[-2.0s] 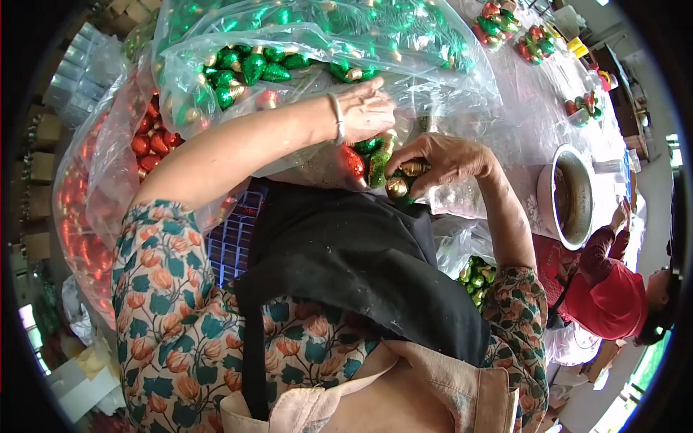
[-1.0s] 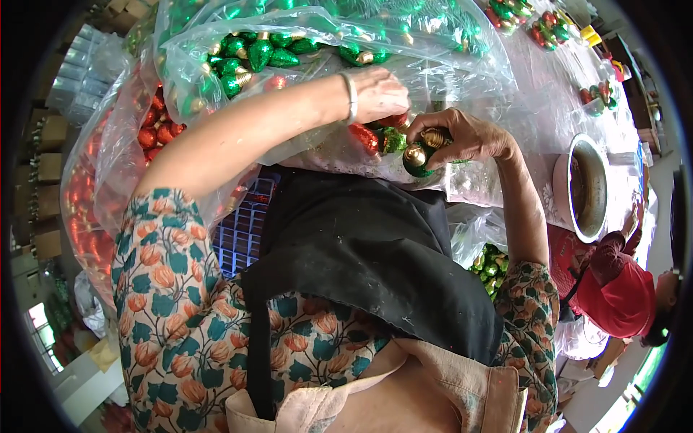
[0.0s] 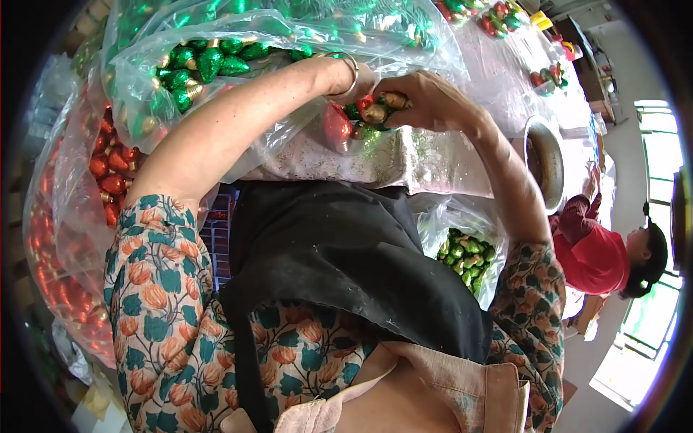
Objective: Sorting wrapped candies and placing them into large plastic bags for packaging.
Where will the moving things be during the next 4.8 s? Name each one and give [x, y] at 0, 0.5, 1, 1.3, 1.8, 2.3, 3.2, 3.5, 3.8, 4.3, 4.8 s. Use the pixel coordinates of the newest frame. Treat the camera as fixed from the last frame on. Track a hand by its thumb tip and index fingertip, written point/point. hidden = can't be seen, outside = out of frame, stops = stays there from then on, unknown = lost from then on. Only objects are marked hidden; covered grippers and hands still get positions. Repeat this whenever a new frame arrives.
red bulb ornament: [365, 103] [356, 114] stops
green bulb ornament: [374, 115] [391, 137] [344, 138] stops
lime glitter bulb ornament: [395, 102] [394, 99] [394, 97] [366, 110] [326, 112] [326, 112] [326, 112] [326, 112] [326, 112] hidden hidden
red bulb ornament: hidden hidden hidden hidden hidden hidden hidden hidden [135, 190] [344, 118] [333, 121]
green bulb ornament: hidden hidden hidden hidden hidden hidden [306, 55] [304, 52] [384, 39] [409, 74] [379, 86]
lime glitter bulb ornament: hidden hidden hidden hidden hidden hidden [414, 92] [415, 97] [417, 103] [420, 115] [407, 111]
left hand: [338, 99]/[351, 100] [369, 98]/[389, 89] [346, 99]/[356, 73] [344, 102]/[356, 67] [318, 96]/[339, 69] [357, 119]/[382, 94] [144, 187]/[135, 176] [146, 201]/[139, 180] [134, 200]/[128, 176] [322, 116]/[359, 92] [315, 115]/[338, 110]
right hand: [385, 115]/[377, 93] [380, 133]/[378, 126] [397, 62]/[394, 61] [380, 84]/[390, 83] [365, 109]/[358, 103] [445, 248]/[447, 250] [394, 72]/[391, 66] [322, 56]/[317, 45] [370, 44]/[375, 33] [431, 66]/[409, 57] [390, 72]/[380, 58]

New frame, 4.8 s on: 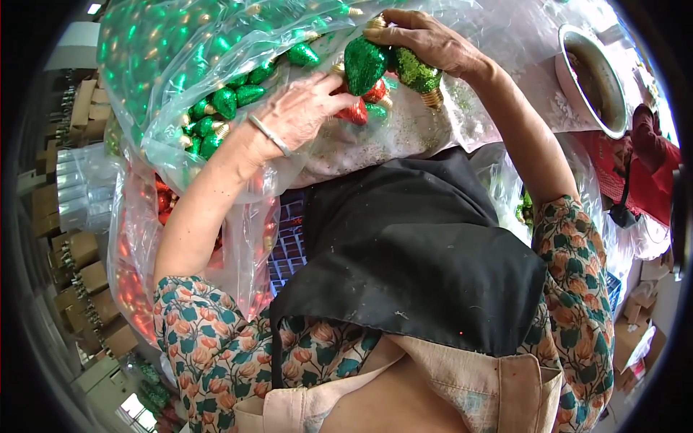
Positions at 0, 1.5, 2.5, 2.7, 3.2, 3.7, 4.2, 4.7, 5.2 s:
clear plastic tub: [363, 100] [363, 100] [363, 100] [363, 100] [363, 100] [344, 120] [359, 100] outside outside
red bulb ornament: [351, 110] [334, 116] [328, 107] [329, 107] hidden hidden hidden hidden hidden
green bulb ornament: [365, 63] [307, 74] [305, 76] [304, 76] [308, 85] [317, 84] [337, 51] outside outside
lime glitter bulb ornament: [417, 71] [397, 78] [345, 82] [343, 97] [357, 114] [359, 119] [368, 72] hidden hidden
left hand: [330, 112]/[351, 98] [342, 141]/[333, 110] [348, 130]/[332, 102] [349, 131]/[332, 99] [353, 146]/[340, 84] [351, 152]/[347, 93] [352, 132]/[339, 66] [171, 239]/[164, 238] [190, 252]/[183, 254]
right hand: [376, 41]/[364, 30] [332, 61]/[341, 53] [330, 62]/[339, 44] [335, 89]/[333, 71] [360, 103]/[348, 80] [363, 97]/[359, 87] [383, 102]/[374, 86] outside outside

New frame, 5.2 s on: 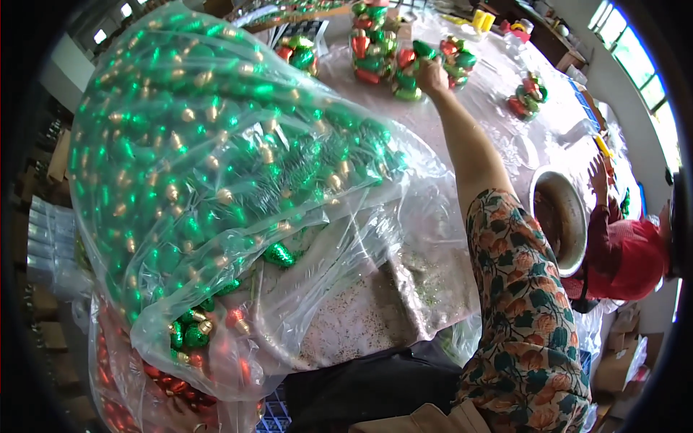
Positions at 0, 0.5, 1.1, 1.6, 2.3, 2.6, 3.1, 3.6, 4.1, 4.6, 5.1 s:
clear plastic tub: hidden hidden [419, 293] [348, 334] [341, 336] stops
red bulb ornament: hidden hidden hidden hidden hidden hidden [202, 385] [324, 337] [320, 363] stops
green bulb ornament: hidden hidden hidden hidden hidden [181, 254] [168, 349] [340, 289] [325, 319] hidden hidden
lime glitter bulb ornament: hidden hidden hidden hidden hidden [470, 328] [502, 301] [343, 359] stops
left hand: [175, 395]/[167, 393] [191, 399]/[175, 392] [212, 402]/[204, 388] [208, 396]/[199, 384] [202, 259]/[185, 242] [188, 264]/[178, 244] [188, 372]/[156, 351] [334, 328]/[312, 297] [304, 366]/[309, 361] [306, 363]/[307, 358] [313, 368]/[314, 365]
right hand: [409, 70]/[418, 61] [461, 157]/[466, 147] [406, 327]/[410, 325] [376, 346]/[371, 332] [482, 334]/[487, 332] [468, 339]/[480, 325] [492, 315]/[501, 302] [363, 340]/[367, 322] [384, 372]/[381, 369] [331, 347]/[321, 339] [322, 332]/[319, 327]

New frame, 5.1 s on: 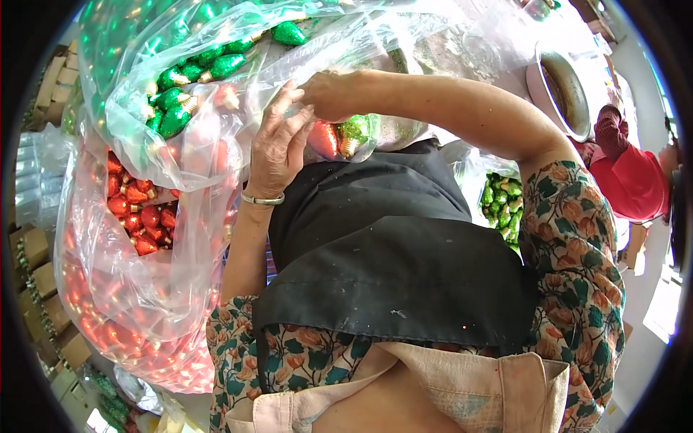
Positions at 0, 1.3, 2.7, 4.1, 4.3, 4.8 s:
red bulb ornament: hidden hidden [133, 231] [330, 99] [358, 94] [373, 86]
green bulb ornament: [288, 34] [288, 34] [282, 33] [393, 148] [394, 152] [395, 38]
left hand: [309, 123]/[313, 108] [243, 110]/[248, 94] [140, 233]/[120, 228] [316, 105]/[326, 85] [354, 94]/[367, 78] [353, 80]/[357, 78]
right hand: [321, 113]/[317, 112] [537, 132]/[533, 135] [278, 46]/[290, 28] [412, 165]/[374, 129] [413, 161]/[376, 133] [415, 85]/[392, 45]

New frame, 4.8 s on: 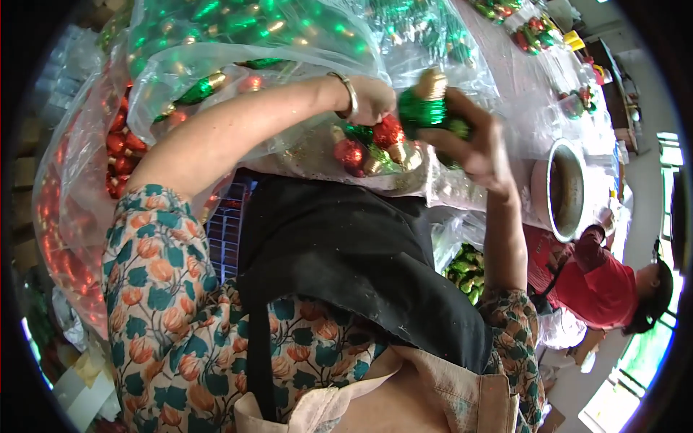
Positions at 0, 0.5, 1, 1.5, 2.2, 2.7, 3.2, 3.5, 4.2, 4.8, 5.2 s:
large bag of green bulb ornaments: [287, 49] [287, 49] [287, 49] [287, 49] [287, 49] [287, 49] outside outside outside [270, 20] [268, 7]
green bulb ornament: [422, 107] [394, 159] [396, 172] [407, 191] stops
lime glitter bulb ornament: [455, 139] [460, 136] [465, 134] [404, 127] [380, 157] [375, 151] [370, 144] stops
left hand: [371, 118]/[376, 118] [382, 109]/[392, 111] [393, 114]/[408, 113] [369, 98]/[370, 84] [381, 109]/[378, 106] [388, 113]/[384, 113] [315, 85]/[318, 93] outside outside outside outside
right hand: [423, 153]/[418, 107] [409, 164]/[383, 150] [406, 165]/[395, 157] [417, 109]/[413, 97] [382, 145]/[394, 131] [374, 193]/[374, 181] [417, 123]/[414, 112] [325, 105]/[314, 82] outside outside outside

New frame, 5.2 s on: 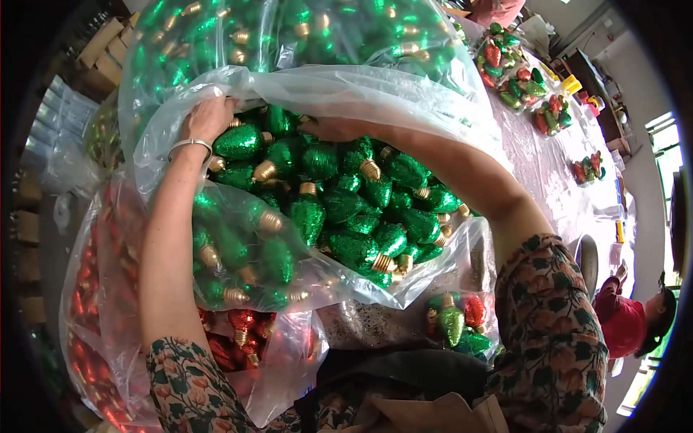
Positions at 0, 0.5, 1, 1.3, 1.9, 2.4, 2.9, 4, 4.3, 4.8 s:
large bag of green bulb ornaments: [309, 152] [317, 148] [341, 180] [334, 186] [329, 151] stops
large bag of red bulb ornaments: [135, 325] [135, 325] [135, 325] [135, 325] [166, 333] [182, 405] [177, 378] outside stops
red bulb ornament: hidden hidden hidden hidden hidden hidden hidden hidden [183, 361] [419, 380]
left hand: [243, 99]/[226, 89] [175, 89]/[179, 89] [304, 241]/[306, 202] [304, 285]/[310, 252] [135, 310]/[114, 306] [170, 416]/[165, 401] [90, 385]/[75, 384] [168, 296]/[140, 293] [174, 354]/[159, 336] [444, 375]/[435, 339]
right hand: [295, 120]/[291, 107] [424, 72]/[427, 48] [466, 141]/[465, 110] [468, 197]/[469, 159] [466, 342]/[473, 326] [462, 339]/[470, 327] [467, 339]/[472, 324] [520, 337]/[522, 333] [498, 327]/[509, 321] [513, 332]/[518, 324]

